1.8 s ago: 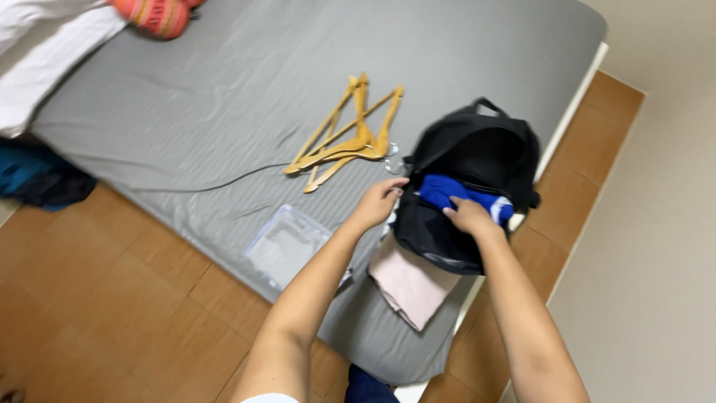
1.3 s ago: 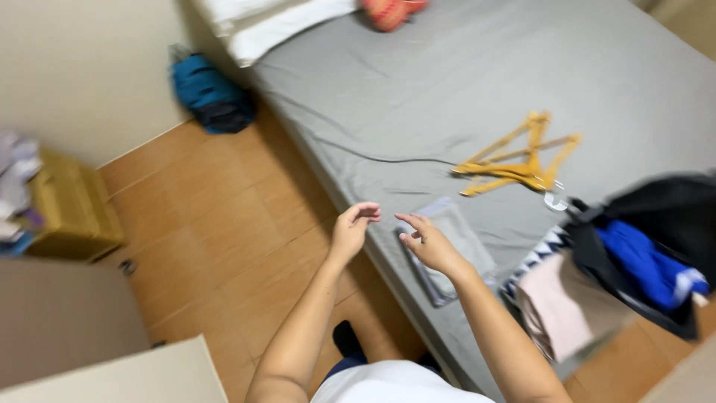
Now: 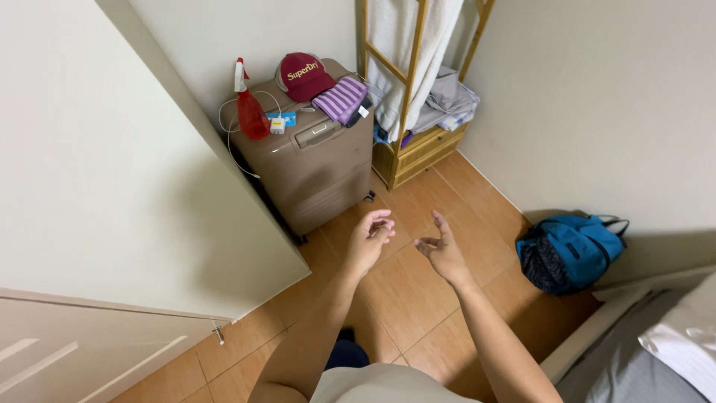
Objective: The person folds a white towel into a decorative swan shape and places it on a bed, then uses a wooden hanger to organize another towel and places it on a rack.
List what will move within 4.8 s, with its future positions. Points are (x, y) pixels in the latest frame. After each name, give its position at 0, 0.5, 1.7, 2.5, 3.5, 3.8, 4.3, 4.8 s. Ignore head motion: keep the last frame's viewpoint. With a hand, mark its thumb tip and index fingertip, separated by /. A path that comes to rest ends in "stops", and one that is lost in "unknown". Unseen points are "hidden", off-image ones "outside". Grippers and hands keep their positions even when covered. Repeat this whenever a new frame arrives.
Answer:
blue and white checkered cloth: (459, 112) (459, 112) (459, 112) (459, 112) (459, 112) (370, 16) outside outside
gray cloth: (440, 92) (440, 92) (440, 92) (440, 92) (440, 92) outside outside outside
left hand: (389, 226)/(390, 213) (376, 131)/(378, 126) outside outside (366, 24)/(364, 22) (367, 6)/(362, 12) (339, 3)/(334, 5) outside
right hand: (416, 241)/(436, 211) (391, 150)/(406, 129) outside outside (366, 41)/(367, 46) (363, 42)/(363, 46) outside outside

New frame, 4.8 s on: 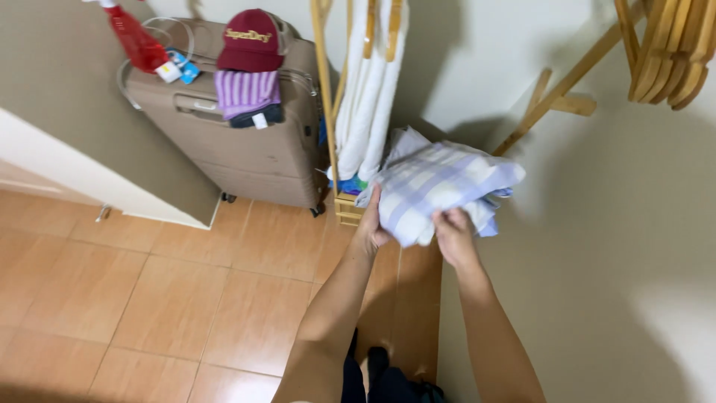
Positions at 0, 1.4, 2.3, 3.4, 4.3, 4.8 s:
blue and white checkered cloth: (442, 188) outside outside outside outside outside
left hand: (376, 186)/(406, 192) outside outside outside outside outside
right hand: (437, 210)/(434, 205) outside outside outside outside outside

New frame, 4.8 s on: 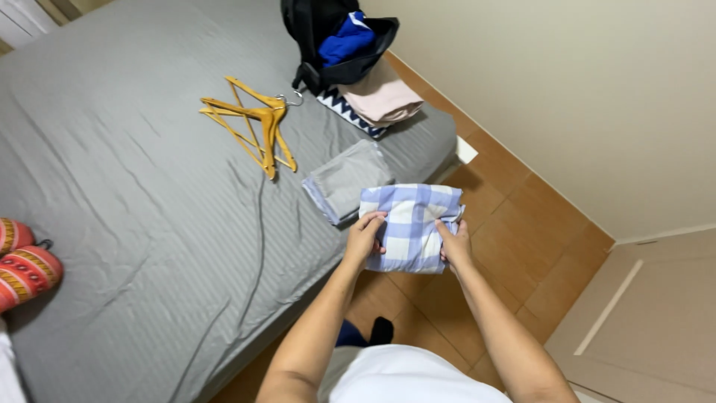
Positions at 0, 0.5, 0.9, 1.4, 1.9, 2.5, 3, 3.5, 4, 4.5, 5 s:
black backpack: (333, 39) (333, 39) (333, 39) (333, 39) (333, 39) (333, 39) (370, 37) (364, 28) (353, 44) (365, 35) outside
blue and white checkered cloth: (411, 227) (448, 141) (438, 48) outside outside outside outside (386, 22) (368, 19) (376, 31) (370, 29)
left hand: (379, 218)/(386, 215) (411, 144)/(416, 144) (403, 67)/(409, 66) (374, 24)/(374, 22) (368, 18)/(368, 20) (376, 28)/(378, 32) (344, 15)/(338, 27) outside (351, 31)/(335, 36) (366, 59)/(363, 68) (364, 65)/(362, 72)
right hand: (438, 220)/(447, 220) (478, 139)/(483, 144) (468, 57)/(470, 49) (414, 17)/(408, 13) outside/(375, 9) (386, 18)/outside (388, 23)/(378, 12) (370, 35)/(367, 35) (342, 49)/(337, 44) (404, 63)/(403, 62) (406, 20)/(407, 23)

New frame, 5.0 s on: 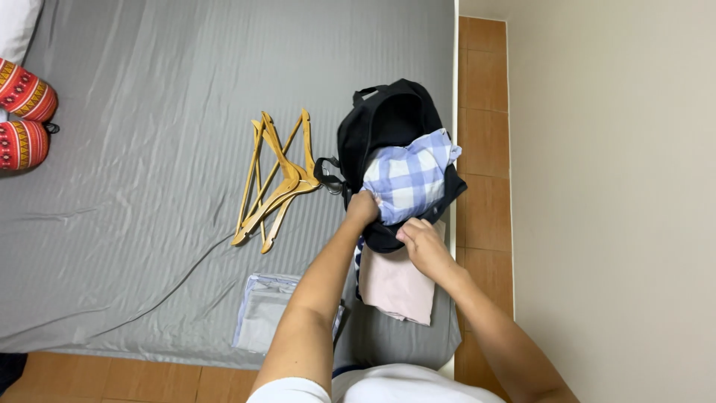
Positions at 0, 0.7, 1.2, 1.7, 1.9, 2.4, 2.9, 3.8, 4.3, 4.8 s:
black backpack: (397, 162) (377, 162) (386, 173) (379, 171) (387, 166) (386, 170) (392, 186) (391, 195) (374, 186) (374, 186)
blue and white checkered cloth: (408, 177) (386, 183) (395, 189) (388, 187) (371, 202) stops
left hand: (379, 198)/(373, 201) (419, 183)/(421, 177) (426, 195)/(427, 169) (403, 168)/(398, 159) (387, 131)/(381, 127) (368, 111)/(381, 113) (411, 157)/(416, 179) (335, 271)/(339, 266) (288, 343)/(291, 332) outside
right hand: (399, 235)/(402, 237) (413, 224)/(412, 217) (442, 195)/(459, 189) (440, 181)/(454, 170) (410, 157)/(411, 160) (414, 249)/(415, 225) (415, 234)/(404, 222) (420, 246)/(422, 237) (354, 320)/(348, 302) outside/(203, 401)

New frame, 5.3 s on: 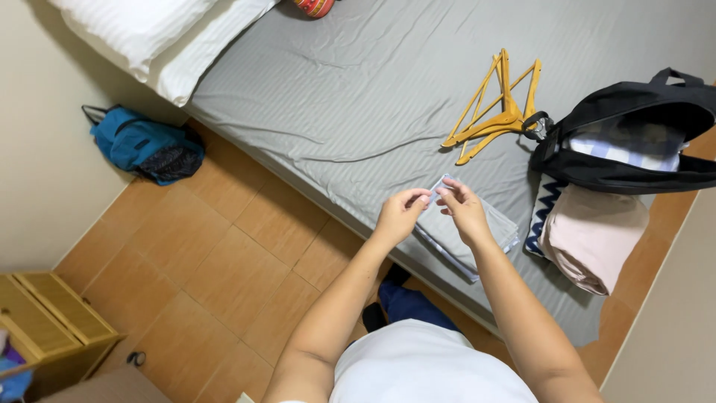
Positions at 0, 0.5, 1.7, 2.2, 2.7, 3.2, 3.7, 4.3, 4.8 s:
pair of wooden hangers: (489, 107) (489, 107) (502, 113) (463, 132) (444, 126) (410, 123) (426, 96) (447, 105) (417, 109)
wooden hanger: (515, 119) (515, 119) (515, 119) (495, 143) (454, 139) (435, 149) (441, 164) (441, 164) (452, 129)
left hand: (426, 199)/(429, 195) (468, 159)/(466, 149) (477, 148)/(480, 122) (423, 158)/(427, 151) (420, 160)/(421, 155) (399, 172)/(397, 168) (400, 130)/(396, 124) (430, 128)/(432, 111) (405, 146)/(404, 135)
right hand: (442, 190)/(443, 179) (480, 161)/(478, 159) (487, 154)/(470, 153) (487, 143)/(488, 149) (511, 115)/(508, 118) (479, 128)/(470, 128) (477, 151)/(467, 148) (494, 152)/(484, 153) (477, 109)/(468, 112)

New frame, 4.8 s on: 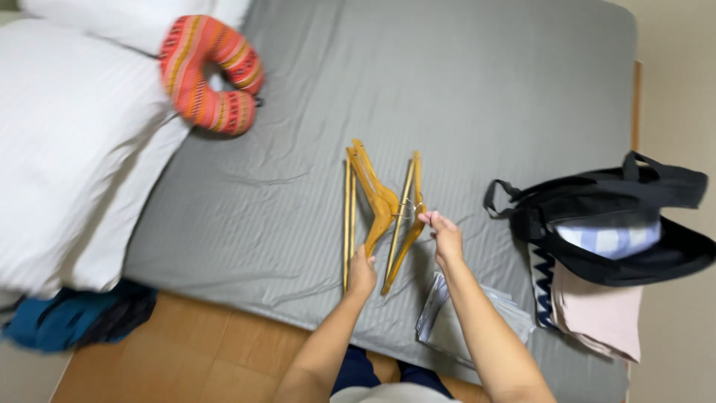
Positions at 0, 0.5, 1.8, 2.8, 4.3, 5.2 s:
pair of wooden hangers: (369, 207) (261, 289) outside outside outside outside
wooden hanger: (412, 218) (305, 265) outside outside hidden outside
left hand: (370, 258)/(364, 246) (299, 339)/(284, 332) outside outside outside unknown
right hand: (435, 212)/(426, 214) (303, 258)/(299, 263) outside outside outside outside

